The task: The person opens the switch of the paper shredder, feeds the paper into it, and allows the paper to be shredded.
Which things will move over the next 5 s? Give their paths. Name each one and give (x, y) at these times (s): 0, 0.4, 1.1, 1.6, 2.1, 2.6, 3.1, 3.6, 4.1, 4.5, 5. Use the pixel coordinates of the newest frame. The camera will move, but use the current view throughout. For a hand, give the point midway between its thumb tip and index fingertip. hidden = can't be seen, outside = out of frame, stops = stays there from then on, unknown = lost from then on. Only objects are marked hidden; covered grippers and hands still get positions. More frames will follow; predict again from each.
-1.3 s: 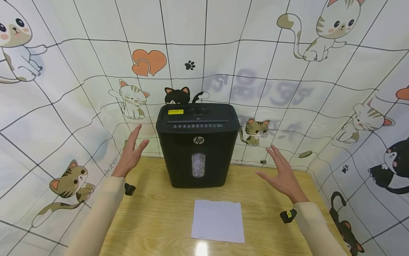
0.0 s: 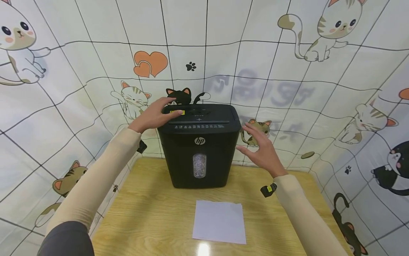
left hand: (180, 105) (193, 104) (204, 106) (207, 104) (203, 112) (204, 107) (204, 107) (204, 107) (204, 107) (203, 107) (206, 104)
right hand: (243, 138) (236, 134) (232, 134) stops

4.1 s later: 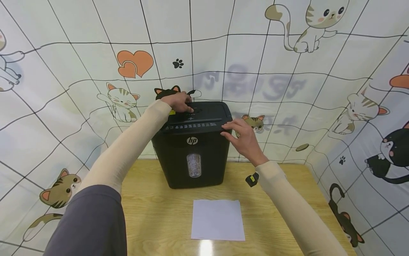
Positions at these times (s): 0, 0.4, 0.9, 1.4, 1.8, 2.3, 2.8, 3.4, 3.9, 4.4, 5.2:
left hand: (195, 106) (194, 106) (197, 102) (195, 97) (190, 95) (176, 104) (174, 118) (167, 134) (158, 148) (164, 169) (185, 189)
right hand: (225, 131) (225, 131) (225, 132) (224, 132) (224, 132) (224, 132) (224, 133) (229, 136) (238, 146) (244, 165) (240, 190)

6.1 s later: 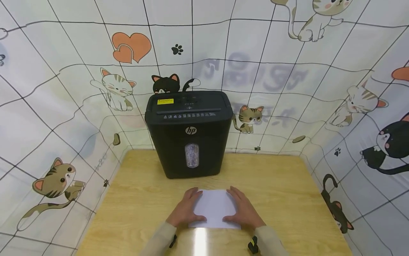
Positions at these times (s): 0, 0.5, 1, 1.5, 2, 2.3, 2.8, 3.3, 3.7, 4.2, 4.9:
left hand: (207, 206) (206, 209) (207, 209) (207, 210) (203, 201) (197, 193) (194, 198) (194, 198) (195, 198) (196, 193) (192, 187)
right hand: (228, 205) (226, 205) (226, 206) (232, 196) (238, 198) (238, 197) (236, 196) (237, 195) (236, 195) (233, 195) (231, 196)

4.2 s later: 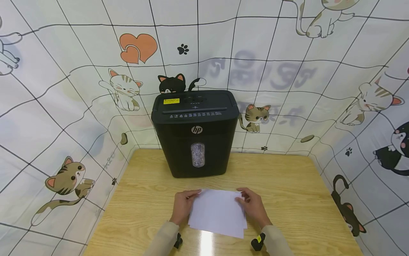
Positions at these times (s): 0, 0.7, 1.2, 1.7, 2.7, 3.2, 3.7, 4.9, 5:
white paper sheet: (218, 209) (216, 205) (217, 199) (215, 192) (209, 172) (206, 159) (204, 149) (200, 114) (199, 111)
left hand: (202, 192) (198, 187) (198, 184) (196, 183) (188, 164) (184, 153) (180, 142) (170, 106) (169, 103)
right hand: (239, 195) (238, 196) (242, 193) (240, 186) (236, 167) (234, 155) (234, 142) (235, 108) (235, 105)

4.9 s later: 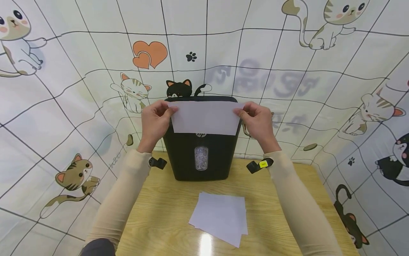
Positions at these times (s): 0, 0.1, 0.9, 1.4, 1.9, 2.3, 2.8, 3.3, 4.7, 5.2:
white paper sheet: (205, 117) (205, 115) (200, 97) (199, 99) (199, 101) (199, 102) (199, 103) (198, 103) (199, 110) (199, 113)
left hand: (178, 109) (177, 106) (173, 88) (173, 90) (173, 93) (173, 96) (175, 99) (175, 99) (178, 104) (177, 104)
right hand: (239, 112) (239, 109) (232, 90) (229, 93) (228, 96) (226, 97) (227, 100) (227, 100) (225, 105) (226, 107)

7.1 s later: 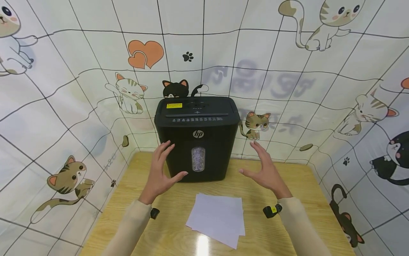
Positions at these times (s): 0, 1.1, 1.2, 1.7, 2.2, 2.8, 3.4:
left hand: (182, 160) (199, 193) (200, 195) (208, 207) (207, 215) stops
right hand: (248, 157) (238, 194) (237, 197) (231, 207) (230, 215) stops

